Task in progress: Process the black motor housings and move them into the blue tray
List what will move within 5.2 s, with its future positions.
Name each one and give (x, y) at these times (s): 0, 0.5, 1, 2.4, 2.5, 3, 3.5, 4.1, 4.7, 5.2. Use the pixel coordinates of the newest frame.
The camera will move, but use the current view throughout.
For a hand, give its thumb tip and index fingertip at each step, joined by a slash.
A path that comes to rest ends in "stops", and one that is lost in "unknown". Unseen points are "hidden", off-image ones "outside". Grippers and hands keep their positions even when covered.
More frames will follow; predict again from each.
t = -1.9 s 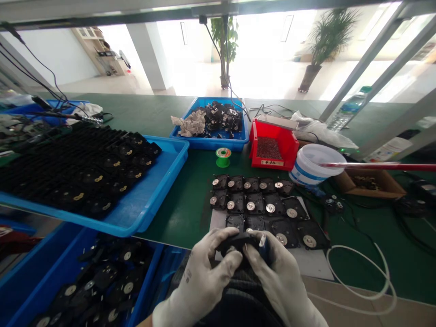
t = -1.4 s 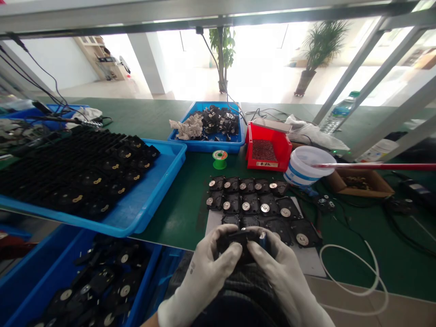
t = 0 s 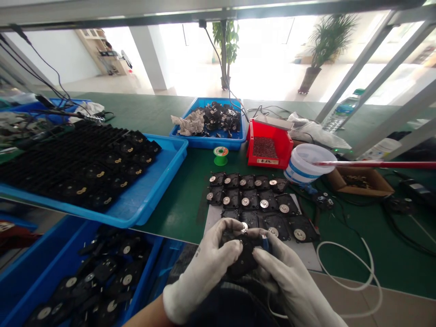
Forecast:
black motor housing with metal disc: (241, 253) (244, 245) (218, 247) (229, 262) (229, 262) (229, 262) (229, 261) (229, 262) (229, 260) (233, 241)
small blue tool with metal tip: (266, 244) (278, 244) (281, 258) (246, 269) (246, 269) (246, 269) (246, 270) (247, 270) (261, 253) (255, 246)
left hand: (240, 245)/(243, 230) (250, 256)/(242, 227) (224, 242)/(223, 233) (233, 273)/(240, 243) (232, 274)/(240, 243) (230, 271)/(240, 240) (233, 271)/(241, 242) (233, 272)/(241, 244) (226, 262)/(233, 244) (232, 246)/(236, 235)
right hand: (252, 243)/(246, 235) (261, 241)/(257, 229) (284, 253)/(278, 243) (253, 248)/(241, 242) (253, 248)/(241, 242) (250, 249)/(236, 240) (249, 250)/(237, 245) (247, 253)/(240, 249) (243, 258)/(246, 235) (242, 241)/(243, 232)

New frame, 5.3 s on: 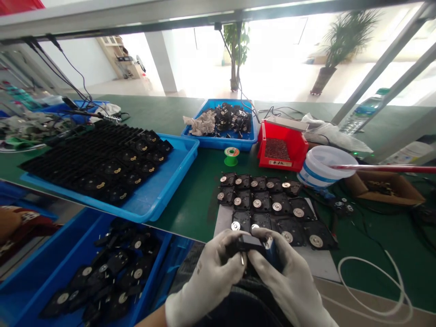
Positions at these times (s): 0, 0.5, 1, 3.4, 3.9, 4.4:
black motor housing with metal disc: (247, 245) (245, 252) (237, 247) hidden (206, 238) (214, 247)
small blue tool with metal tip: (272, 253) (272, 261) (265, 259) hidden hidden hidden
long dark metal file: hidden hidden hidden hidden (380, 223) (299, 268)
left hand: (250, 253)/(254, 242) (246, 257)/(251, 247) (233, 250)/(245, 236) unknown
right hand: (251, 246)/(252, 236) (254, 251)/(249, 247) (249, 250)/(243, 240) (328, 230)/(314, 220) (375, 221)/(365, 211) (303, 270)/(300, 254)

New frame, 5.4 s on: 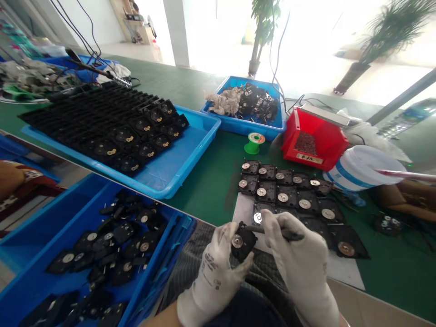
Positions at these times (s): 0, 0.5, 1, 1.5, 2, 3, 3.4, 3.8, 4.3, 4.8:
long dark metal file: (272, 233) (295, 247) (296, 254) (273, 241) (289, 244) (281, 244) (262, 244) (265, 239) (296, 253) (271, 244)
right hand: (266, 214)/(274, 243) (270, 221)/(278, 252) (261, 223)/(265, 252) (269, 222)/(271, 250) (257, 215)/(266, 238) (264, 221)/(269, 248) (277, 230)/(283, 246) (260, 224)/(266, 252) (274, 223)/(279, 254) (262, 223)/(269, 252)

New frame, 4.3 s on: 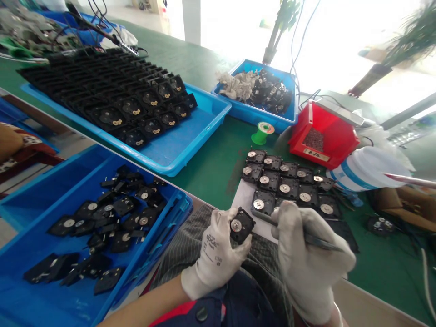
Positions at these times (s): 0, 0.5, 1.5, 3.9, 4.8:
black motor housing with metal disc: (241, 225) (241, 228) (236, 226) (261, 246) (254, 238)
small blue tool with metal tip: hidden hidden hidden (330, 262) (281, 249)
long dark metal file: (300, 233) (274, 225) (410, 278) (375, 232) (375, 232)
left hand: (243, 233)/(237, 211) (244, 233)/(236, 211) (239, 232)/(234, 211) (268, 255)/(264, 227) (260, 245)/(261, 219)
right hand: (279, 206)/(279, 234) (265, 207)/(269, 233) (373, 230)/(368, 232) (334, 270)/(323, 254) (283, 236)/(273, 241)

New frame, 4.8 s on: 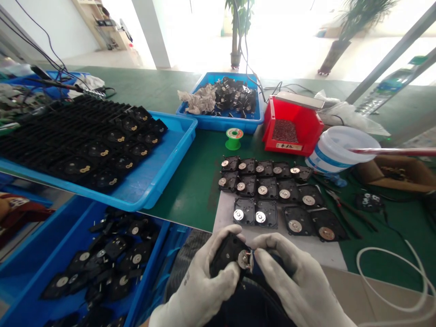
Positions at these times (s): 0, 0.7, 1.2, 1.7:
small blue tool with metal tip: (258, 263) (255, 264) (260, 266) (273, 288)
right hand: (257, 249)/(251, 255) (255, 253)/(249, 259) (260, 258)/(251, 259) (276, 242)/(254, 269)

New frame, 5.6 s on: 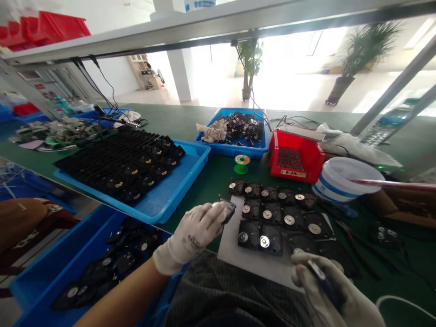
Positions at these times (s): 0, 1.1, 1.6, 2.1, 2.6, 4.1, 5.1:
black motor housing with metal disc: (225, 210) (253, 270) (255, 284) (268, 273) hidden (251, 290) (258, 288)
small blue tool with metal tip: (327, 284) (276, 275) (285, 305) (296, 272) (301, 302) (285, 292) (284, 307)
left hand: (218, 222)/(229, 214) (255, 287)/(261, 267) (249, 293)/(266, 283) (269, 286)/(266, 255) unknown
right hand: (295, 264)/(285, 254) (263, 271)/(258, 273) (270, 294)/(265, 285) (274, 262)/(269, 267) (304, 289)/(289, 281) (264, 307)/(268, 263) (288, 279)/(281, 284)

